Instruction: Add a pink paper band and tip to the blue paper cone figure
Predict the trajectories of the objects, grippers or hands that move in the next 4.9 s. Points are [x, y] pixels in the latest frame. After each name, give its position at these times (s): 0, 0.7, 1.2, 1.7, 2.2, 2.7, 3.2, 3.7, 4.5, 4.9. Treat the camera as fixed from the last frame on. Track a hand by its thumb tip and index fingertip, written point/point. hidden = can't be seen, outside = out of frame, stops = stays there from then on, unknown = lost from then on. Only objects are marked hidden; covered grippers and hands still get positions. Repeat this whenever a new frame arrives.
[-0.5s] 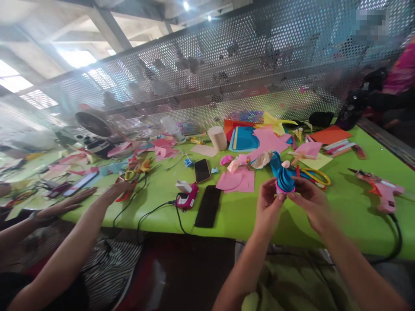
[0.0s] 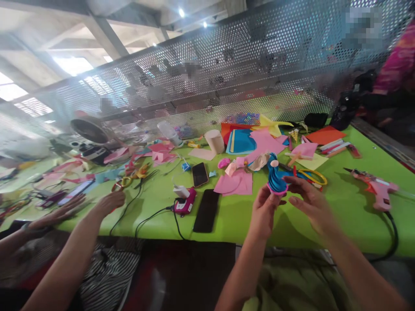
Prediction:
blue paper cone figure with pink band: [277, 183] [281, 184] [284, 188] [286, 187] [282, 183] [285, 182] [285, 183] [284, 182] stops
left hand: [277, 193]/[275, 186] [276, 193]/[276, 186] [277, 196]/[276, 186] [281, 198]/[278, 183] [279, 194]/[275, 183] [277, 192]/[276, 184] [275, 189]/[275, 187] [288, 198]/[285, 188] [288, 196]/[284, 187] [290, 194]/[283, 186]
right hand: [287, 195]/[285, 180] [293, 189]/[291, 183] [296, 192]/[291, 187] [300, 188]/[293, 183] [294, 191]/[289, 180] [290, 195]/[291, 181] [288, 196]/[292, 182] [290, 193]/[291, 177] [292, 186]/[292, 178] [291, 187]/[291, 178]

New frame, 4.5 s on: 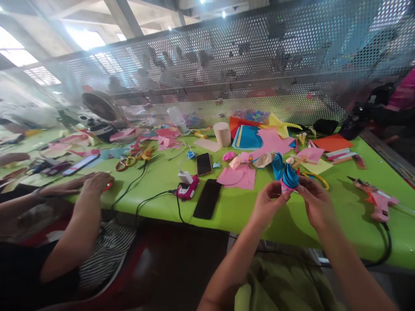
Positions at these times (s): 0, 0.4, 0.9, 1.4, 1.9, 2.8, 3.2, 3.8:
right hand: [297, 186]/[297, 178] [295, 187]/[296, 178] [293, 188]/[295, 178] [293, 189]/[296, 177] [293, 187]/[296, 177] [294, 189]/[294, 178] [288, 192]/[291, 182] [290, 192]/[291, 182]

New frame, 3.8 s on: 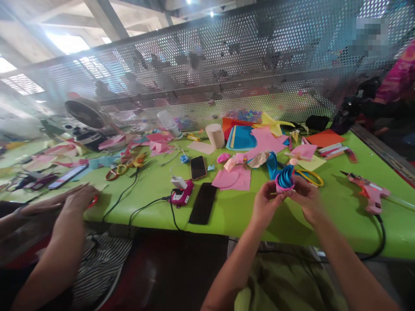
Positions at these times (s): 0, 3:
left hand: [289, 193]/[281, 186] [215, 204]/[201, 189]

